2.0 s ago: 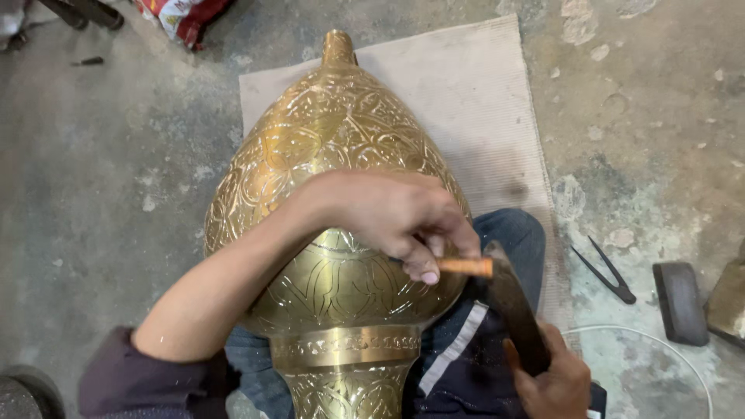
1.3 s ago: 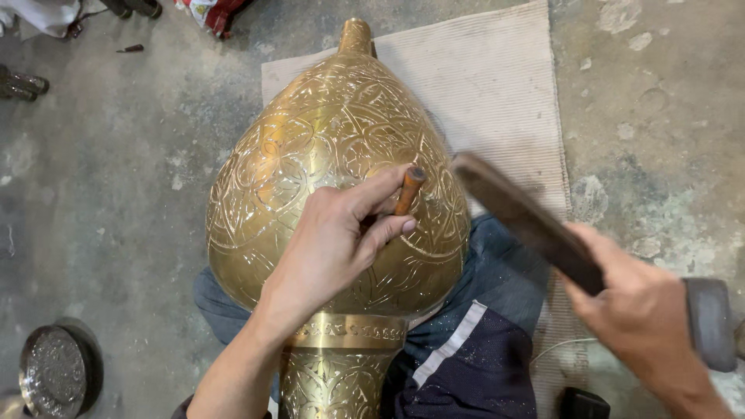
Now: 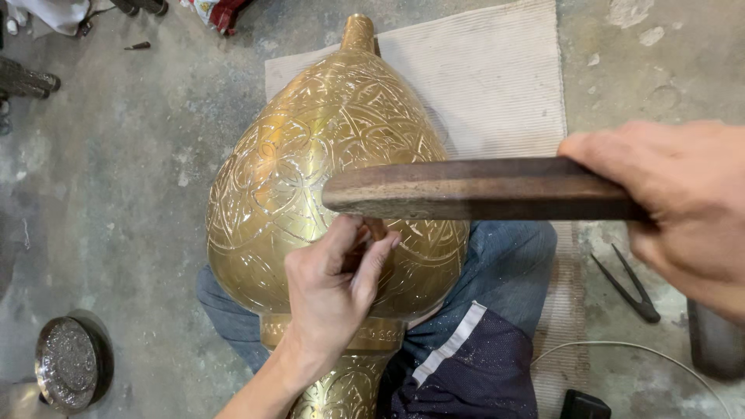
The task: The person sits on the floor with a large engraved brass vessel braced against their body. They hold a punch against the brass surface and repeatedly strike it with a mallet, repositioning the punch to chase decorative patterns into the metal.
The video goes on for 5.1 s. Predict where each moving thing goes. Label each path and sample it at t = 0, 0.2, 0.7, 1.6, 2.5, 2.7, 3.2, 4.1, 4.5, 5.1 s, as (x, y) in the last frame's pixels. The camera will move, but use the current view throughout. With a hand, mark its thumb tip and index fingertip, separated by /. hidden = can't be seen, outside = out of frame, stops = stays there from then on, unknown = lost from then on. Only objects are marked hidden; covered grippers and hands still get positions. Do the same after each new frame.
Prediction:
orange-handled metal punch: (376, 228) hidden hidden hidden hidden hidden (296, 247) (284, 206) (346, 171) (380, 167)
flat dark wooden mallet: (501, 190) (490, 206) (474, 209) (453, 218) (451, 241) (456, 273) (560, 226) (573, 291) (583, 277) (598, 198)
left hand: (391, 236)/(379, 224) (387, 242)/(377, 226) (390, 248)/(377, 247) (377, 258)/(367, 250) (378, 270)/(370, 262) (381, 281)/(391, 270) (324, 235)/(313, 234) (308, 219)/(295, 195) (363, 191)/(357, 168) (394, 193)/(393, 136)
right hand: (592, 194)/(544, 156) (595, 202)/(551, 155) (592, 192)/(544, 158) (591, 225)/(550, 170) (583, 215)/(562, 173) (613, 247)/(578, 183) (674, 258)/(640, 198) (524, 308)/(539, 300) (531, 300)/(545, 294) (634, 245)/(648, 210)

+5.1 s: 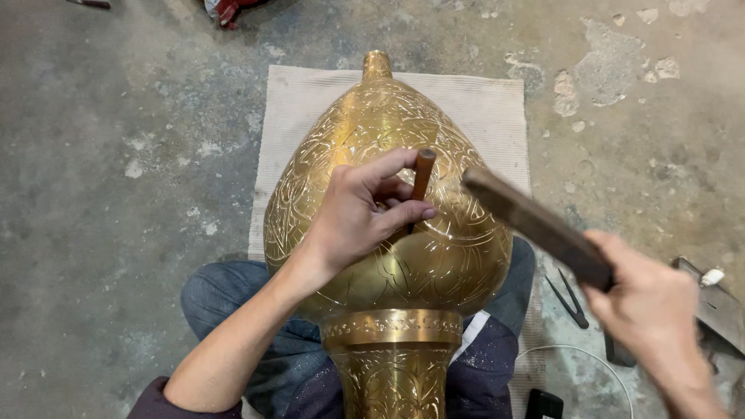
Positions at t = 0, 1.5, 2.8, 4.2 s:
orange-handled metal punch: (420, 186) (479, 249) (478, 243) (454, 178)
flat dark wooden mallet: (547, 234) (630, 325) (607, 293) (601, 271)
left hand: (431, 210)/(437, 162) (464, 270)/(502, 255) (465, 262)/(507, 242) (456, 209)/(480, 179)
right hand: (572, 270)/(581, 244) (572, 343)/(606, 326) (592, 323)/(623, 309) (571, 320)/(606, 288)

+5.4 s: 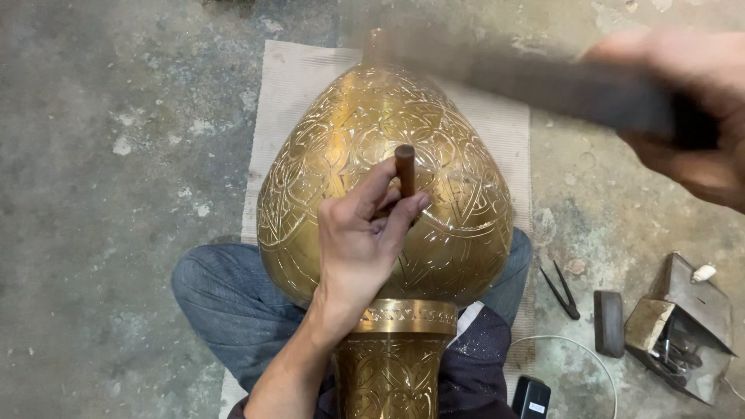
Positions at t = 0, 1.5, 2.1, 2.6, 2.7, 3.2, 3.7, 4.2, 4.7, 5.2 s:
orange-handled metal punch: (406, 180) (479, 220) (484, 242) (490, 249) (490, 251) (494, 254) (490, 260) (316, 139) (244, 207) hidden
flat dark wooden mallet: (559, 91) (588, 265) (585, 313) (593, 331) (597, 341) (592, 337) (588, 347) (548, 310) (465, 343) (471, 349)
left hand: (421, 195)/(415, 168) (467, 241)/(507, 218) (468, 262)/(519, 246) (469, 270)/(517, 260) (469, 270)/(516, 262) (473, 271)/(519, 268) (469, 271)/(518, 273) (328, 164)/(327, 124) (251, 191)/(259, 187) (297, 181)/(307, 175)
right hand: (619, 115)/(587, 65) (556, 300)/(589, 268) (547, 336)/(589, 306) (546, 351)/(594, 328) (550, 350)/(588, 335) (551, 355)/(597, 335) (538, 351)/(574, 326) (508, 330)/(529, 314) (457, 333)/(486, 301) (537, 198)/(531, 179)

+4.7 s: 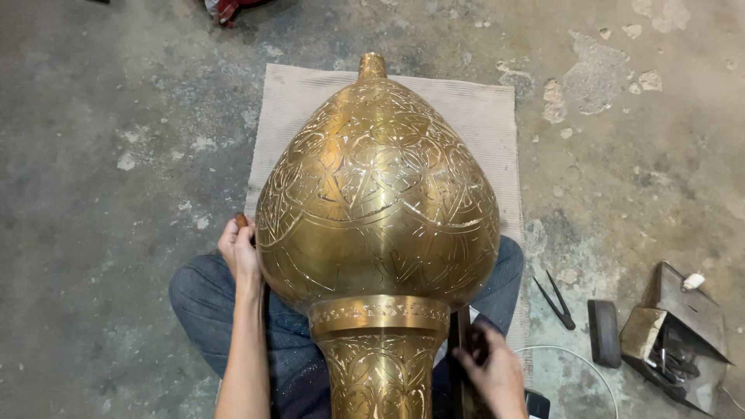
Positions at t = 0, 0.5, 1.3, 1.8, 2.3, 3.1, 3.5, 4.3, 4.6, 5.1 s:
orange-handled metal punch: (242, 221) hidden hidden hidden (245, 178) (420, 230) (435, 229) (436, 238) (443, 238) (458, 248)
flat dark wooden mallet: (462, 355) (467, 358) (467, 358) (467, 358) (467, 358) (538, 319) (515, 306) (605, 273) (577, 295) (570, 298)
left hand: (249, 206)/(257, 202) (294, 196)/(305, 190) (282, 215)/(303, 206) (281, 165)/(304, 173) (250, 168)/(258, 159) (421, 251)/(431, 215) (432, 246)/(451, 209) (432, 252)/(452, 232) (443, 251)/(457, 242) (454, 256)/(467, 253)
right hand: (455, 349)/(482, 316) (527, 210)/(521, 193) (528, 216)/(490, 196) (504, 239)/(480, 224) (514, 251)/(493, 236) (495, 346)/(496, 324) (476, 338)/(485, 325) (575, 301)/(592, 275) (571, 310)/(589, 291) (573, 329)/(584, 310)

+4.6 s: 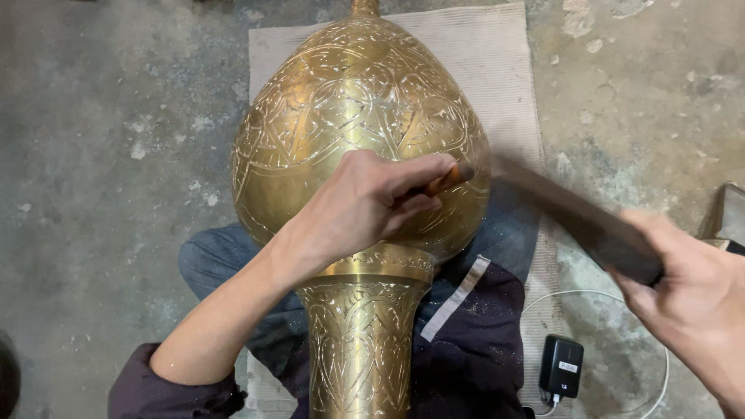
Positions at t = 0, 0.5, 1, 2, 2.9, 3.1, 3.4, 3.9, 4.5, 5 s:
orange-handled metal punch: (440, 183) (458, 193) (463, 207) (475, 214) (478, 223) (476, 227) (394, 160) (419, 165) (428, 174) (422, 174)
flat dark wooden mallet: (582, 223) (579, 229) (674, 238) (611, 278) (611, 287) (596, 293) (597, 254) (551, 226) (565, 184) (614, 120)
left hand: (441, 197)/(455, 185) (454, 202)/(469, 197) (452, 202)/(498, 192) (470, 206)/(497, 213) (471, 222)/(501, 219) (469, 226)/(499, 222) (398, 179)/(407, 142) (424, 185)/(442, 133) (432, 186)/(450, 161) (422, 193)/(436, 156)
right hand: (605, 250)/(626, 226) (609, 271)/(621, 248) (591, 288)/(620, 279) (590, 299)/(613, 274) (594, 305)/(611, 296) (600, 303)/(614, 293) (580, 299)/(607, 279) (582, 273)/(588, 226) (637, 218)/(635, 182) (657, 222)/(647, 151)

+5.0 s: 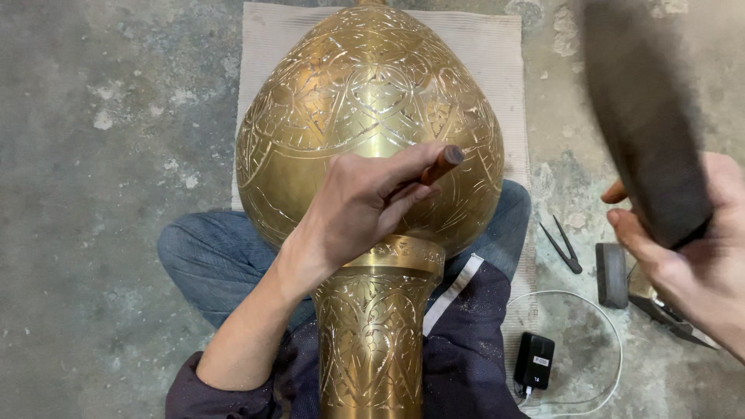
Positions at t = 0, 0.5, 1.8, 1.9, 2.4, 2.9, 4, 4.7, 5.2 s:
orange-handled metal punch: (434, 171) (429, 180) (399, 201) (396, 199) hidden hidden (408, 144) (428, 160) (450, 172)
flat dark wooden mallet: (647, 134) (619, 156) (479, 124) (443, 163) (389, 173) (413, 212) (497, 200) (576, 170) (632, 190)
left hand: (431, 190)/(451, 155) (426, 192)/(438, 159) (400, 202)/(401, 186) (401, 203)/(401, 189) (373, 221)/(381, 218) (369, 219)/(381, 216) (418, 161)/(423, 112) (422, 181)/(437, 143) (442, 197)/(468, 167)
right hand: (633, 231)/(633, 167) (624, 196)/(617, 161) (599, 209)/(579, 162) (591, 206)/(577, 162) (576, 217)/(543, 193) (543, 193)/(526, 173) (521, 229)/(525, 195) (557, 217)/(568, 183) (563, 229)/(575, 210)

